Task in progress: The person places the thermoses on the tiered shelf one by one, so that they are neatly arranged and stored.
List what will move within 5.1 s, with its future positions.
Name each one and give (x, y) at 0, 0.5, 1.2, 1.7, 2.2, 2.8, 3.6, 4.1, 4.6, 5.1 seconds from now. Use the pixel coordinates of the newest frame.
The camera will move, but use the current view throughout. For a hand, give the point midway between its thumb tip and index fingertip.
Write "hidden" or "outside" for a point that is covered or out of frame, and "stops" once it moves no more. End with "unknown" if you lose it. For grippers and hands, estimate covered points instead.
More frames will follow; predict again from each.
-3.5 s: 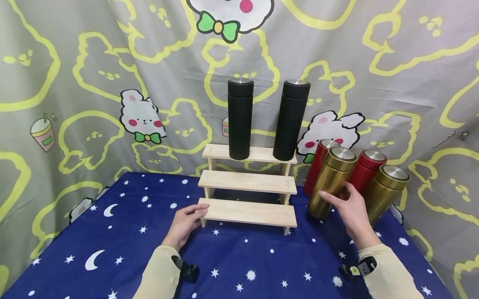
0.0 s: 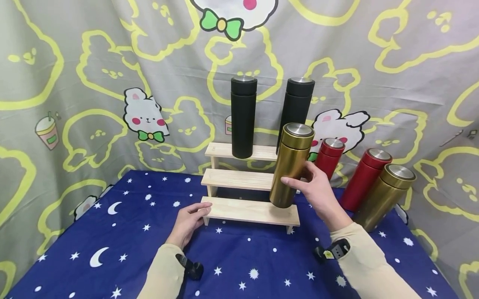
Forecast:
gold thermos: (291, 165) (285, 165) (272, 159) (263, 156) (255, 153) (244, 150) (239, 150) stops
right hand: (289, 169) (283, 168) (271, 162) (263, 159) (253, 157) (241, 154) (239, 153) (239, 154) (246, 154) (266, 159)

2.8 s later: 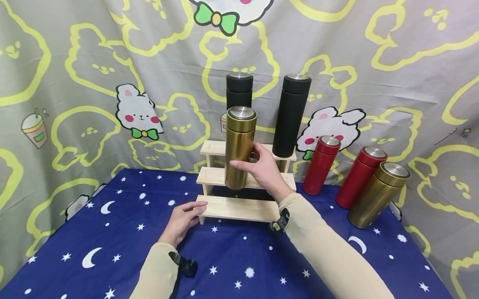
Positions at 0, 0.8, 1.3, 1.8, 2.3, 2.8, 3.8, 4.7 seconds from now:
right hand: (237, 153) (235, 151) (234, 152) (241, 152) (262, 158) (281, 160) (315, 172) (348, 188)

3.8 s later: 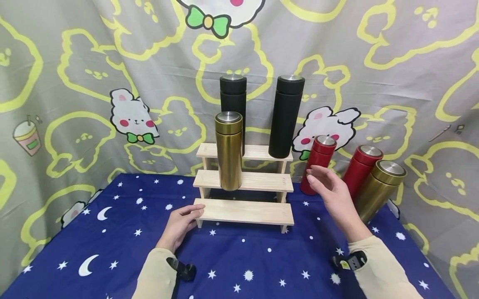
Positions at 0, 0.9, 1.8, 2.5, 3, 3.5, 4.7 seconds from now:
right hand: (311, 172) (344, 187) (368, 202) (391, 208) (391, 200) (374, 195) (371, 199)

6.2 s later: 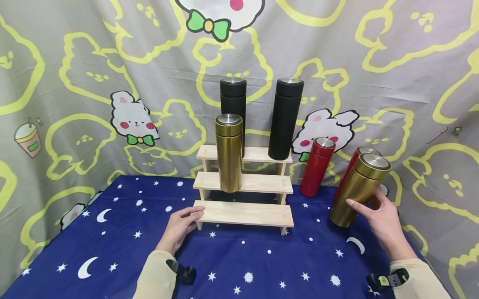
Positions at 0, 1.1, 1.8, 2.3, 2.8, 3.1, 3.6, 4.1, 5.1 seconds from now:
gold thermos: (359, 189) (337, 184) (327, 179) (317, 170) (311, 167) (303, 162) (292, 155) (285, 151) (282, 153)
right hand: (357, 193) (337, 188) (329, 181) (317, 173) (310, 170) (303, 165) (292, 157) (284, 153) (284, 155)

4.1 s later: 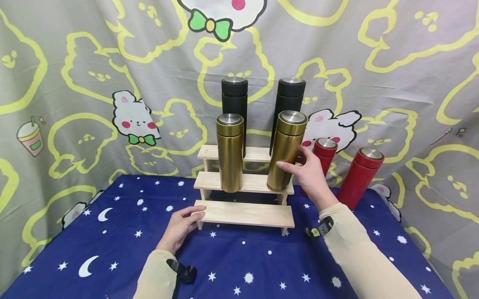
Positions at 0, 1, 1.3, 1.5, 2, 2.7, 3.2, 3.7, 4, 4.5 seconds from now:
right hand: (285, 153) (285, 155) (290, 157) (294, 159) (304, 168) (317, 175) (327, 174) (329, 172) stops

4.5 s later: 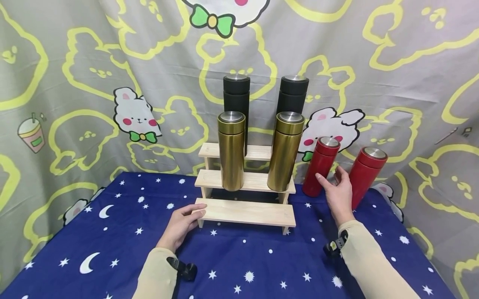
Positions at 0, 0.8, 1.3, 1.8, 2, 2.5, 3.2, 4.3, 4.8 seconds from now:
red thermos: (321, 166) (321, 166) (321, 166) (321, 168) (322, 168) (327, 175) (327, 177) (328, 185) (319, 187)
right hand: (332, 169) (327, 166) (326, 164) (327, 165) (328, 165) (333, 172) (335, 174) (335, 184) (324, 187)

